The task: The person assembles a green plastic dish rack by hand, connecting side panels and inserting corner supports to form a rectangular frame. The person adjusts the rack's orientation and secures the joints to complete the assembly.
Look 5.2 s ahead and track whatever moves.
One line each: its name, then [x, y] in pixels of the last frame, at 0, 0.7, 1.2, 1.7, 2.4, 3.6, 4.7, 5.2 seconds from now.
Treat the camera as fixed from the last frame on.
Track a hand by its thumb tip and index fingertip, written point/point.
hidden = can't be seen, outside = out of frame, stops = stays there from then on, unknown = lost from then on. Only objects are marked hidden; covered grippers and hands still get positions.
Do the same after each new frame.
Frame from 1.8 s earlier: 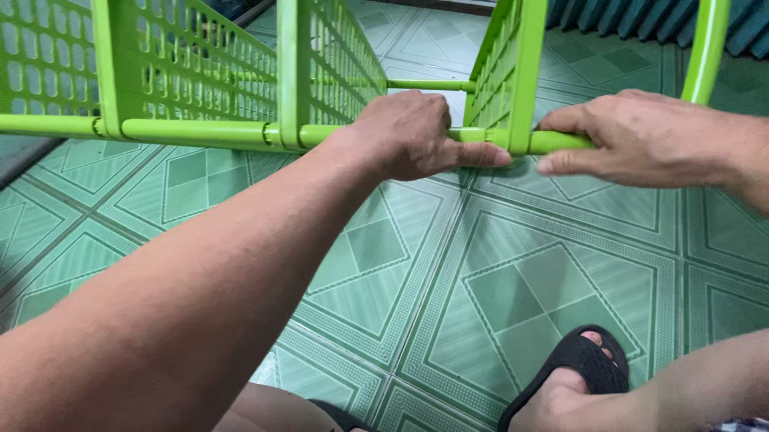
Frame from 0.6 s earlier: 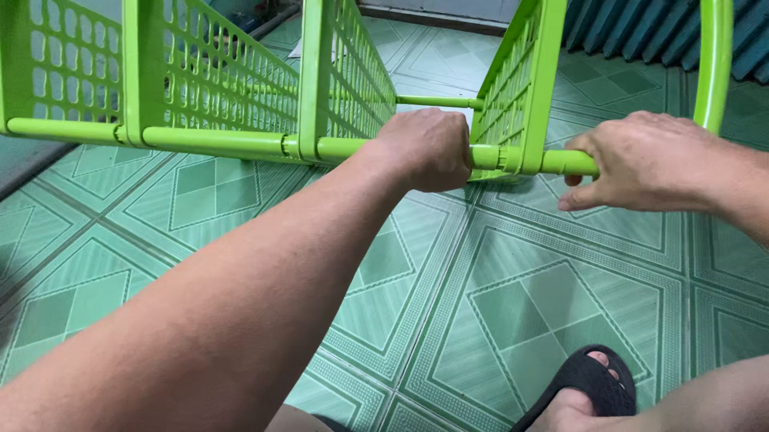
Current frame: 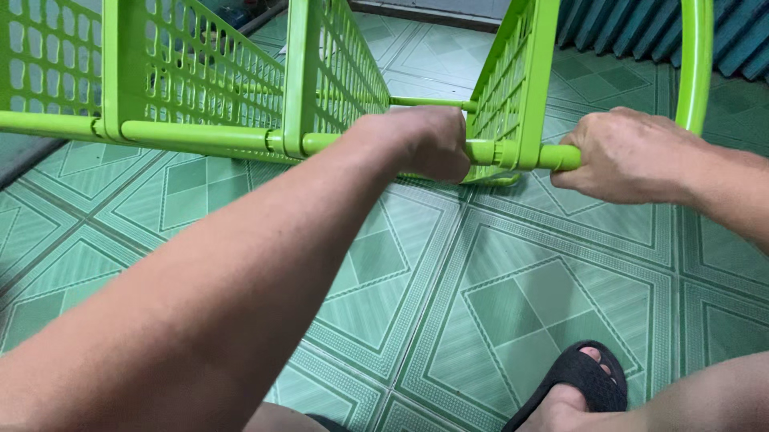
green plastic four-tier rack: [324, 77] [317, 85] [319, 89] [322, 100] [289, 112] [292, 125] [285, 125] [303, 168]
left hand: [450, 170]/[442, 169] [452, 177]/[444, 170] [443, 185]/[438, 182] [440, 218]/[432, 201] [528, 195]/[466, 220] [517, 210]/[458, 244] [500, 206]/[455, 232] [513, 283]/[463, 279]
right hand: [557, 179]/[568, 173] [554, 185]/[560, 180] [549, 206]/[567, 188] [604, 38]/[612, 24] [599, 28]/[605, 34] [615, 35]/[619, 52] [572, 34]/[593, 51] [496, 186]/[498, 109]

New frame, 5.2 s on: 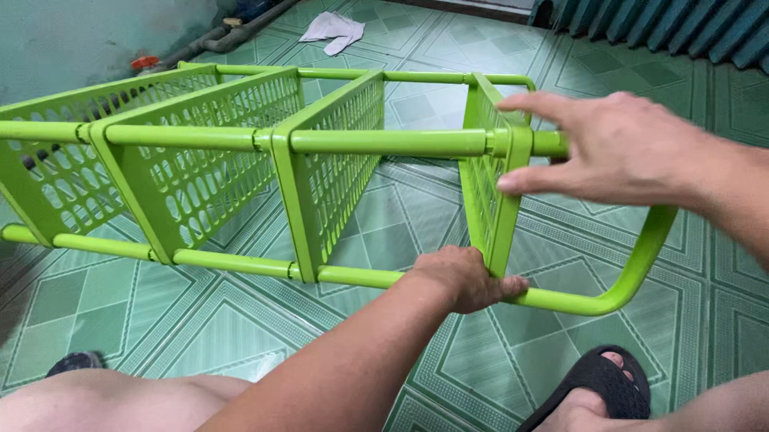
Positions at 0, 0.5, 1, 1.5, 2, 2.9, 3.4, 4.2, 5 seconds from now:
green plastic four-tier rack: [318, 168] [322, 180] [326, 185] stops
left hand: [528, 289]/[477, 282] [523, 244]/[490, 246] [500, 301]/[449, 293] [503, 311]/[446, 309] [497, 308]/[447, 312] [505, 312]/[452, 316] [505, 311]/[450, 314] [506, 314]/[449, 318] [504, 317]/[448, 321]
right hand: [514, 190]/[518, 110] [486, 255]/[483, 204] [478, 313]/[465, 241] [513, 327]/[529, 318] [516, 327]/[530, 324] [499, 322]/[517, 320] stops

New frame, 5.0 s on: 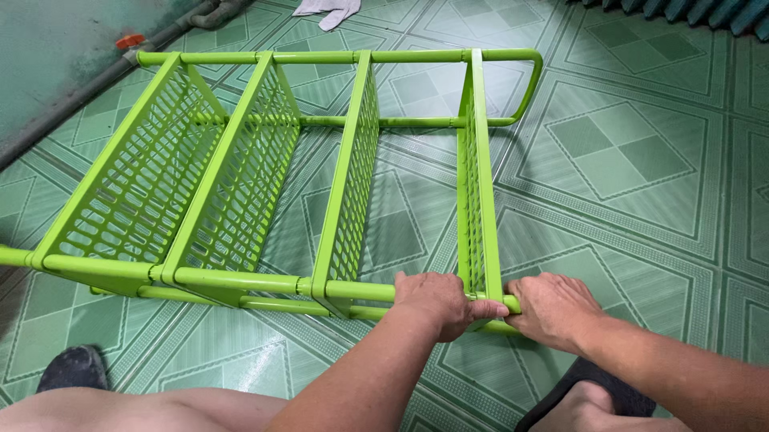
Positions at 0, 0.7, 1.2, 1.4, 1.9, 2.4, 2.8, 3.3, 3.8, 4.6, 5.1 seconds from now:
green plastic four-tier rack: [322, 178] [321, 178] [320, 180] [318, 180] [322, 183] [316, 161] [309, 165] [313, 158] [313, 146] [316, 154] [320, 146]
left hand: [511, 314]/[451, 314] [510, 313]/[450, 312] [510, 313]/[451, 313] [509, 315]/[451, 309] [453, 312]/[434, 294] [465, 214]/[447, 187] [451, 219]/[433, 199] [462, 151]/[460, 147] [465, 151]/[456, 144] [528, 311]/[457, 298] [550, 284]/[466, 268]
right hand: [506, 317]/[520, 310] [507, 315]/[521, 310] [505, 317]/[519, 312] [507, 317]/[513, 306] [495, 316]/[492, 235] [499, 216]/[500, 180] [502, 205]/[506, 177] [513, 176]/[523, 159] [517, 161]/[525, 145] [516, 162]/[527, 144] [553, 89]/[580, 9]

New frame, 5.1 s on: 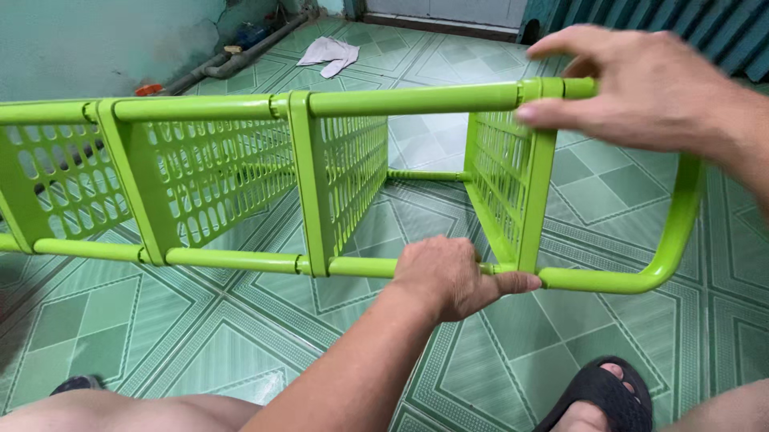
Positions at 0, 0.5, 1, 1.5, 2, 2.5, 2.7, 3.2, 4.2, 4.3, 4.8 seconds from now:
green plastic four-tier rack: [330, 170] [333, 168] [333, 166] [332, 134] [330, 110] [328, 101] [322, 96] stops
left hand: [541, 290]/[464, 283] [545, 287]/[464, 277] [545, 286]/[466, 272] [550, 241]/[504, 213] [553, 197]/[500, 181] [559, 176]/[489, 172] [571, 147]/[499, 146] [590, 112]/[515, 111] [590, 97]/[512, 48] [588, 97]/[509, 50] [586, 107]/[483, 90]
right hand: [531, 120]/[550, 57] [593, 92]/[607, 89] [590, 88]/[607, 85] [613, 78]/[628, 50] [548, 175]/[566, 190] [545, 140]/[561, 159] [560, 106]/[571, 136] [573, 58]/[578, 101] [571, 43]/[575, 87] [572, 45]/[578, 86] [565, 55]/[575, 95]

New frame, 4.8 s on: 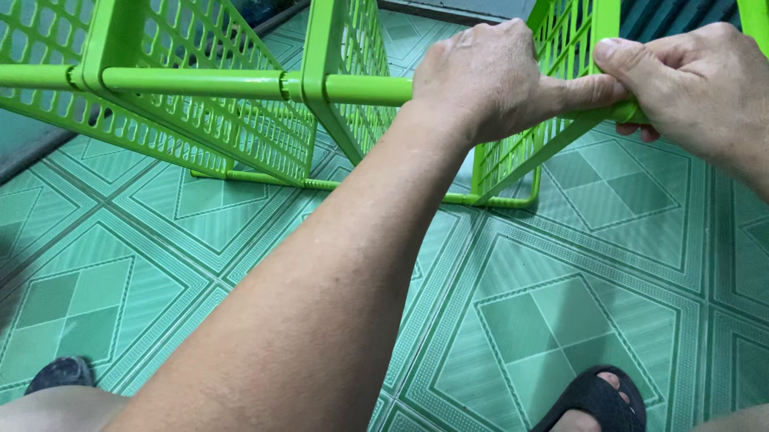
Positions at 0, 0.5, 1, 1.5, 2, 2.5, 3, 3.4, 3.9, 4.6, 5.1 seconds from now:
left hand: [624, 107]/[509, 81] [623, 109]/[510, 86] [625, 103]/[515, 80] [623, 105]/[520, 74] [621, 104]/[519, 76] [622, 107]/[522, 80] [620, 107]/[509, 90] [624, 105]/[509, 83] [621, 102]/[531, 57] [622, 97]/[547, 29] [624, 95]/[550, 28]

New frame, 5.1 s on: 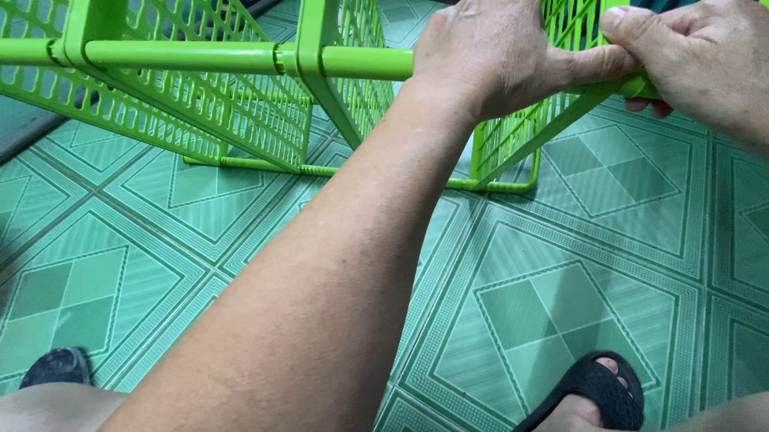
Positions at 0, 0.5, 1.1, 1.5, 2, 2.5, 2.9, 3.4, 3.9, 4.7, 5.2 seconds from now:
green plastic four-tier rack: [326, 60] [327, 60] [323, 58] [330, 58] [330, 42] [330, 46] [337, 45] [327, 62] [335, 84] [325, 146] [345, 160]
left hand: [632, 71]/[556, 0] [631, 67]/[561, 8] [632, 64]/[558, 6] [638, 69]/[555, 5] [648, 68]/[519, 51] [641, 58]/[540, 21] [644, 57]/[553, 16] [631, 112]/[514, 87] [617, 226]/[502, 208] [551, 287]/[476, 263] [532, 313]/[515, 296]
right hand: [614, 17]/[616, 70] [612, 14]/[610, 69] [612, 10]/[611, 67] [617, 14]/[618, 70] [631, 13]/[636, 74] [652, 24]/[653, 37] [612, 107]/[643, 73] [625, 96]/[628, 59] [638, 18]/outside [561, 105]/[569, 44] [541, 240]/[547, 165]

